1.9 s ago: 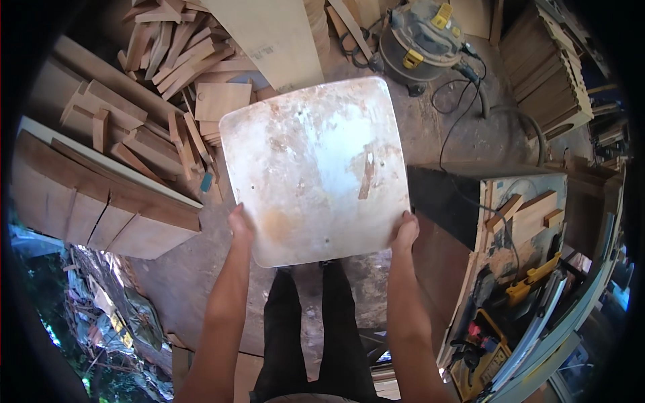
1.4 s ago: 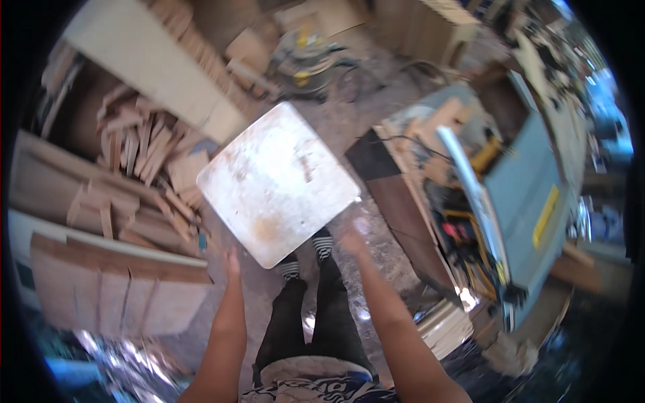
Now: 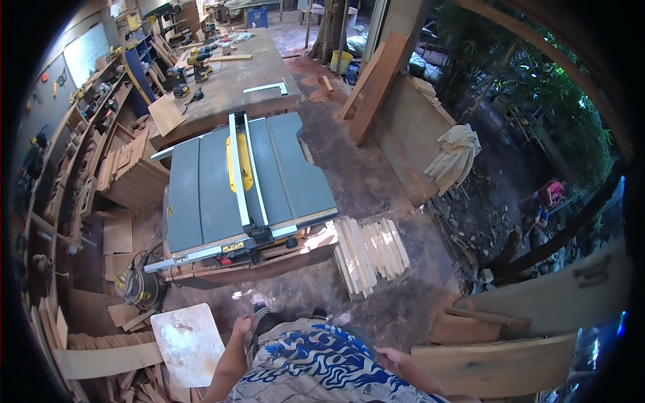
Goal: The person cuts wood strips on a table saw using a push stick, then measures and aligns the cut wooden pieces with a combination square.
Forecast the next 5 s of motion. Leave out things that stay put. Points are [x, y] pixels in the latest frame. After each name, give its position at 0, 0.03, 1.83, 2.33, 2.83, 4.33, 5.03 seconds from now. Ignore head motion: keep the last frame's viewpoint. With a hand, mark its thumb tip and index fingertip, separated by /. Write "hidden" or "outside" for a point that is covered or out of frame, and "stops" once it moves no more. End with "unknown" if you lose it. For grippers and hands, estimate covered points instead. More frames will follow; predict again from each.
black push stick: hidden hidden hidden hidden hidden [366, 250] [357, 201]
left hand: [255, 314]/[256, 314] [253, 313]/[254, 313] [95, 269]/[107, 247] unknown
right hand: [373, 346]/[363, 356] [373, 348]/[362, 357] [334, 301]/[338, 297] [348, 299]/[350, 296] [333, 250]/[335, 251] [361, 277]/[367, 273] [349, 239]/[353, 236]

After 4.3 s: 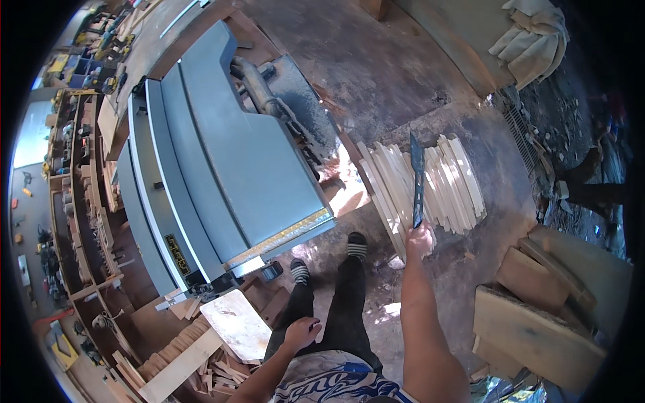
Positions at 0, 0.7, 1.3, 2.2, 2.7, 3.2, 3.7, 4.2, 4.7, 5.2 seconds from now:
black push stick: [417, 183] [357, 198] [174, 265] [208, 365] [197, 367] [167, 360] [145, 322] [131, 329] [154, 348] [229, 358]
long pale wood strip: hidden [329, 164] [181, 248] [162, 295] [159, 302] [146, 302] [134, 298] [129, 291] [126, 286] [170, 295]
left hand: [320, 324]/[318, 320] [287, 326]/[293, 310] [182, 252]/[191, 255] [164, 302]/[174, 296] [158, 312]/[159, 281] [148, 304]/[148, 296] [130, 300]/[136, 300] [130, 314]/[134, 313] [127, 294]/[132, 282] [168, 304]/[171, 289]
right hand: [413, 228]/[422, 221] [352, 288]/[361, 273] [215, 326]/[217, 322] [216, 361]/[221, 370] [209, 364]/[215, 372] [195, 361]/[199, 369] [189, 351]/[193, 360] [175, 349]/[181, 359] [175, 351]/[180, 356] [222, 353]/[230, 359]

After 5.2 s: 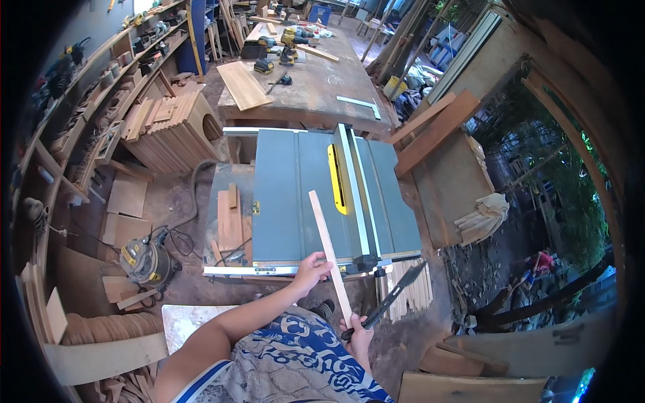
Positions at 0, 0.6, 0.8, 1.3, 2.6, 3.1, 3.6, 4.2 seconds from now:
black push stick: [389, 300] [393, 319] [390, 318] [390, 315] [385, 319] [386, 315] [386, 324] [389, 324]
long pale wood strip: [331, 257] [344, 266] [343, 266] [343, 263] [353, 259] [350, 258] [344, 265] [351, 269]
left hand: [331, 261]/[329, 253] [345, 271]/[341, 265] [344, 272]/[341, 265] [343, 268]/[341, 261] [344, 263]/[348, 247] [344, 262]/[347, 246] [284, 270]/[292, 269] [321, 290]/[326, 294]
right hand: [354, 314]/[360, 318] [356, 327]/[366, 329] [355, 328]/[364, 329] [354, 324]/[364, 326] [358, 315]/[365, 317] [356, 312]/[365, 315] [354, 321]/[362, 323] [359, 325]/[367, 328]

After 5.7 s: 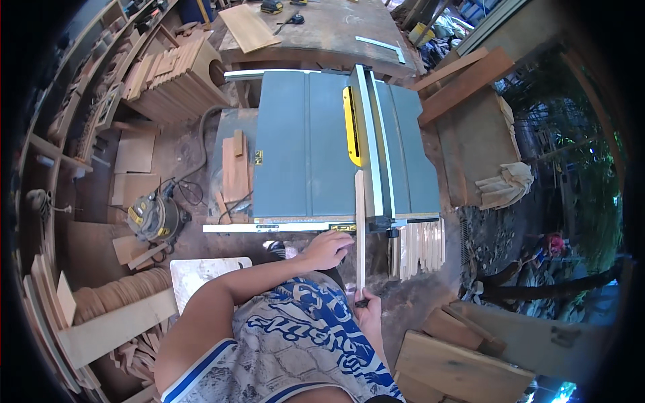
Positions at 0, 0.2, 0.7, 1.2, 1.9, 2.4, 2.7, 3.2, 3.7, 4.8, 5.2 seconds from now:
black push stick: [361, 302] [360, 301] [393, 281] [405, 282] [401, 263] [409, 291] [400, 291] [400, 288] [396, 280] [414, 250] [396, 252]
long pale wood strip: [361, 232] [360, 231] [360, 223] [362, 225] [353, 220] [361, 230] [361, 227] [360, 223] [362, 213] [359, 182] [359, 172]
left hand: [345, 250]/[351, 240] [355, 250]/[357, 226] [360, 237]/[358, 217] [358, 238]/[368, 219] [362, 223]/[354, 226] [319, 233]/[321, 233] [302, 222]/[311, 223] [308, 238]/[314, 241] [357, 229]/[358, 203] [362, 203]/[358, 170] [362, 192]/[357, 159]
right hand: [364, 288]/[363, 288] [362, 286]/[364, 285] [364, 279]/[370, 280] [369, 287]/[380, 289] [364, 288]/[371, 293] [369, 289]/[376, 295] [365, 287]/[370, 288] [368, 284]/[369, 283] [374, 275]/[368, 273] [376, 262]/[381, 257] [397, 313]/[406, 295]

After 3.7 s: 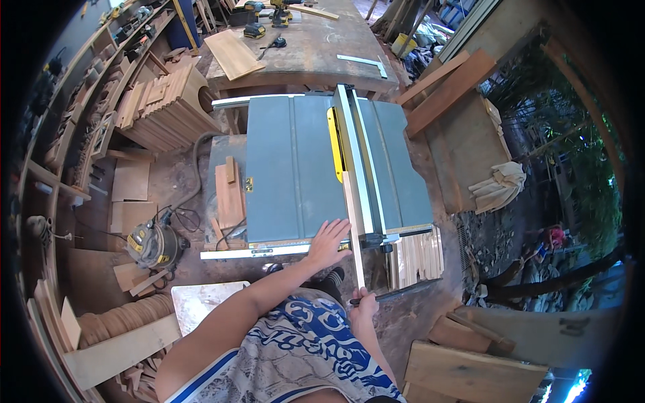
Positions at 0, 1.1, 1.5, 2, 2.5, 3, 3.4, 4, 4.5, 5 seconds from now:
black push stick: [394, 293] [408, 263] [390, 266] [367, 277] [363, 256] [360, 232] [358, 207] [355, 191] [353, 189] [353, 185]
long pale wood strip: [355, 231] [349, 201] [348, 191] [348, 185] [347, 171] [345, 151] [341, 132] [337, 123] stops
left hand: [350, 247]/[349, 222] [353, 222]/[347, 189] [353, 211]/[345, 179] [352, 205]/[344, 173] [341, 175]/[342, 160] [337, 153]/[340, 143] [339, 137]/[337, 127] [341, 141]/[333, 122] [340, 138]/[332, 121] [340, 135]/[332, 118]
right hand: [371, 290]/[365, 288] [371, 278]/[376, 272] [394, 326]/[403, 307] [377, 339]/[381, 315] [367, 324]/[373, 296] [364, 300]/[371, 269] [359, 273]/[366, 239] [364, 258]/[369, 226] [363, 255]/[366, 224] [362, 251]/[365, 219]

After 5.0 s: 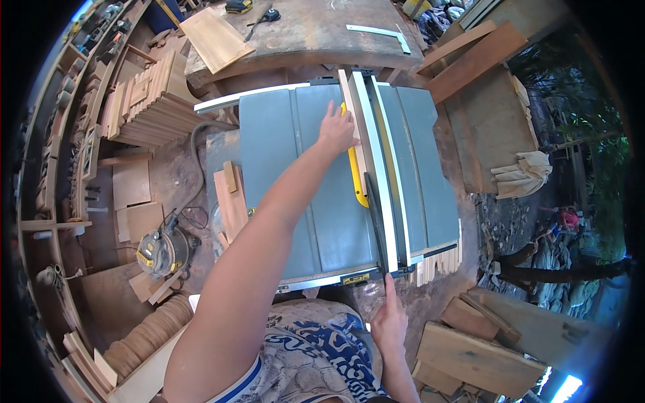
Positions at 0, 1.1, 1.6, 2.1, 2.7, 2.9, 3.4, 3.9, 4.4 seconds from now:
black push stick: [378, 224] [375, 214] [375, 211] [376, 212] [377, 215] [375, 213] [376, 209] [377, 206] [389, 215]
long pale wood strip: [355, 129] [351, 119] [352, 118] [351, 118] [348, 117] [345, 116] [345, 114] [346, 112] [351, 114]
left hand: [360, 140]/[348, 116] [358, 131]/[350, 108] [358, 131]/[350, 107] [357, 139]/[349, 107] [357, 137]/[349, 106] [357, 137]/[348, 106] [357, 134]/[348, 102] stops
right hand: [385, 303]/[392, 271] [388, 292]/[392, 261] [390, 289]/[393, 256] [390, 289]/[393, 259] [395, 285]/[396, 254] [395, 285]/[396, 254] [395, 281]/[396, 249] [395, 277]/[397, 246] [403, 292]/[408, 265]

